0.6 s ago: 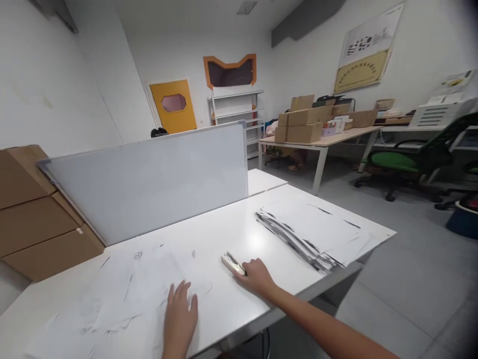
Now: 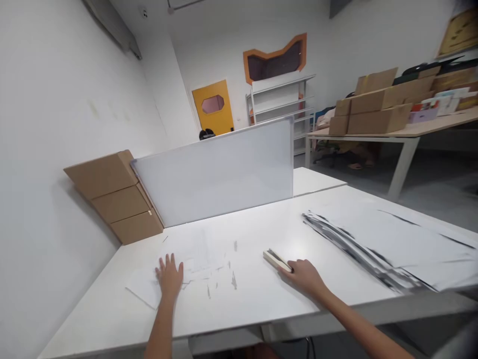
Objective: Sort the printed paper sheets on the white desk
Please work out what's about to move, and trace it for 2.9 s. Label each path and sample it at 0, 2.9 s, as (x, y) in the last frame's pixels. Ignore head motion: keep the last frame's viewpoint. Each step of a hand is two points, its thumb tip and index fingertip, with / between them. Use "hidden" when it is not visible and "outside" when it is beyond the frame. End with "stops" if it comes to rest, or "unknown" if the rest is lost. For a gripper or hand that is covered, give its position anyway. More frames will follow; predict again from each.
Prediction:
cream stapler: (278, 262) (312, 345)
right hand: (279, 265)/(292, 276) (321, 332)/(307, 325)

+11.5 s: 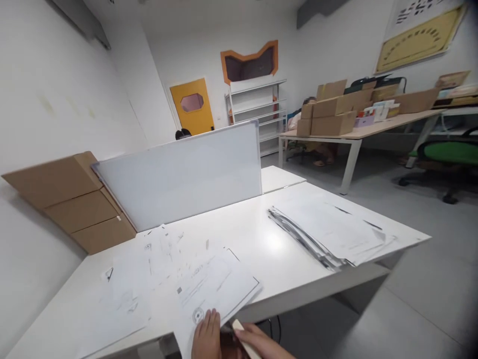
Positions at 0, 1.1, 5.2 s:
printed sheet with round seal: (214, 297) (214, 316) (328, 228)
left hand: (209, 339)/(219, 320) (218, 356)/(224, 339) unknown

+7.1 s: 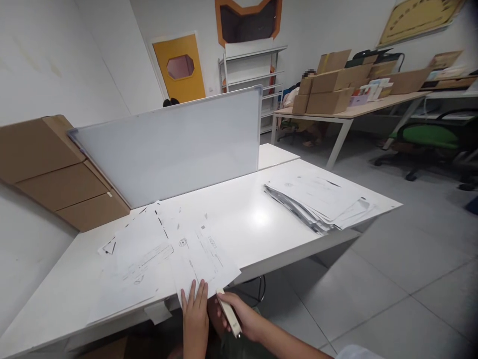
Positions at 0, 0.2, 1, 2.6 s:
cream stapler: (229, 314) (229, 312) (251, 305) (264, 298)
printed sheet with seal and QR code: (202, 263) (197, 269) (197, 271) (210, 275)
left hand: (200, 302)/(208, 284) (202, 305)/(211, 289) (198, 319)/(207, 301) (210, 295)/(204, 274)
right hand: (220, 291)/(215, 304) (220, 289)/(213, 302) (238, 286)/(235, 296) (249, 283)/(243, 289)

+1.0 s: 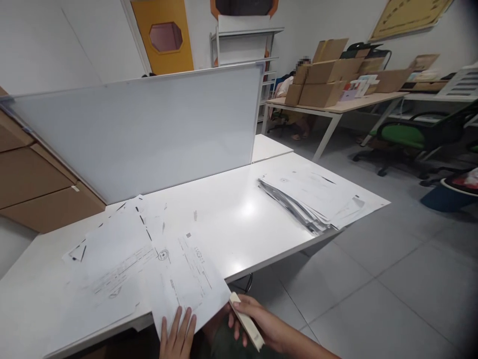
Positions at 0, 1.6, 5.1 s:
cream stapler: (246, 321) (262, 312) (246, 322)
printed sheet with seal and QR code: (184, 282) (200, 286) hidden
left hand: (185, 337)/(196, 317) (200, 308)/(193, 284) (207, 316)/(216, 305)
right hand: (233, 300)/(229, 309) (245, 297)/(238, 301) (239, 307)/(232, 321)

